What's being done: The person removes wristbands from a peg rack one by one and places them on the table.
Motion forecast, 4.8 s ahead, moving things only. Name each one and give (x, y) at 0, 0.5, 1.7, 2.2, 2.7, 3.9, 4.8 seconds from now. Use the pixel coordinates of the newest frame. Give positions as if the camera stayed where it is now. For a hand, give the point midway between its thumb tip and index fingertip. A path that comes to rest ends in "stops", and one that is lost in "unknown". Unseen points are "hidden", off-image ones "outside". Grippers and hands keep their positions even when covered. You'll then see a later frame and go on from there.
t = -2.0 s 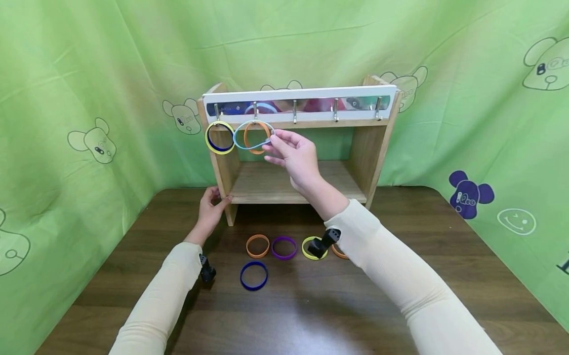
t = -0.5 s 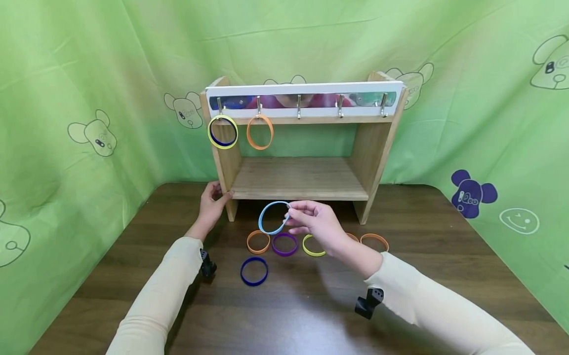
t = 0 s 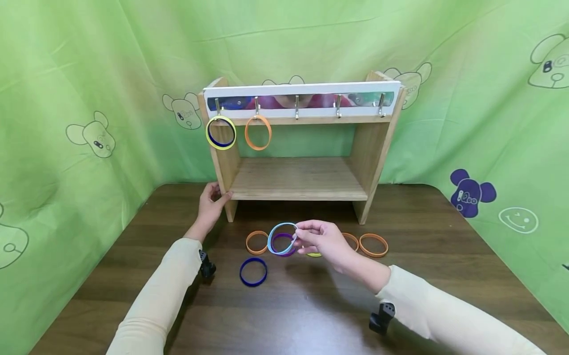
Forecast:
light blue wristband: (283, 239) (286, 252) (285, 273) stops
right hand: (310, 232) (314, 246) (312, 263) (310, 264) (309, 265) (311, 256) (304, 188)

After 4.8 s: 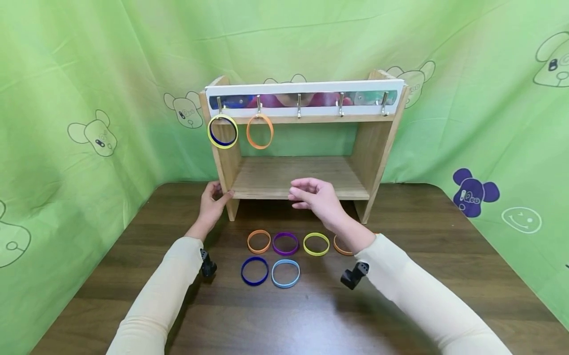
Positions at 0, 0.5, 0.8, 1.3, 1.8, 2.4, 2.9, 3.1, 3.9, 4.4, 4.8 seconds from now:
orange wristband: (260, 131) (260, 131) (260, 131) (260, 131) (260, 131) (260, 131) (261, 126) (263, 124) (268, 141) (274, 169) (277, 187)
right hand: (306, 187) (294, 159) (289, 151) (284, 143) (280, 143) (281, 142) (283, 136) (285, 135) (292, 152) (299, 179) (302, 196)

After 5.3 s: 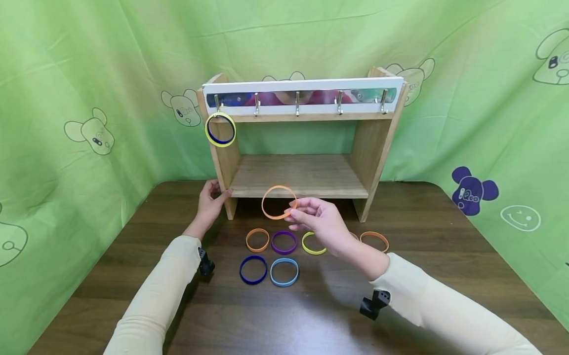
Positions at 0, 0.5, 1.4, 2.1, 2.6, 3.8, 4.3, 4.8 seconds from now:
orange wristband: (279, 202) (291, 214) (306, 239) (312, 258) (314, 269) stops
right hand: (305, 210) (316, 220) (331, 243) (339, 259) (341, 266) (340, 269) (343, 267) (338, 239)

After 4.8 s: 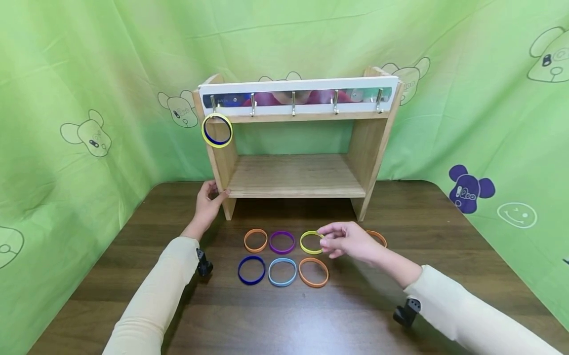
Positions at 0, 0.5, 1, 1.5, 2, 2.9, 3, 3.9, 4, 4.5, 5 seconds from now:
right hand: (335, 238) (315, 208) (289, 181) (264, 161) (251, 144) (241, 141) (241, 141) (244, 139) (245, 139) (247, 137) (247, 134)

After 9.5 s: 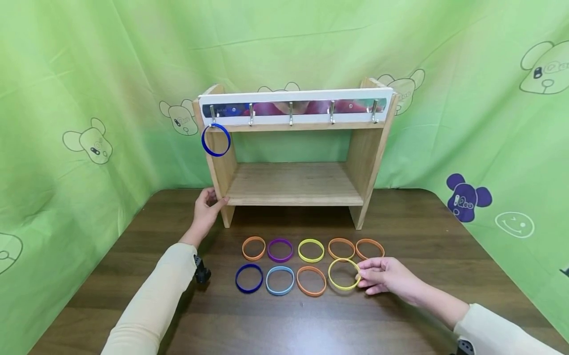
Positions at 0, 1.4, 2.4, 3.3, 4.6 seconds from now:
right hand: (372, 270) (370, 274) (361, 242) (315, 198) (246, 151)

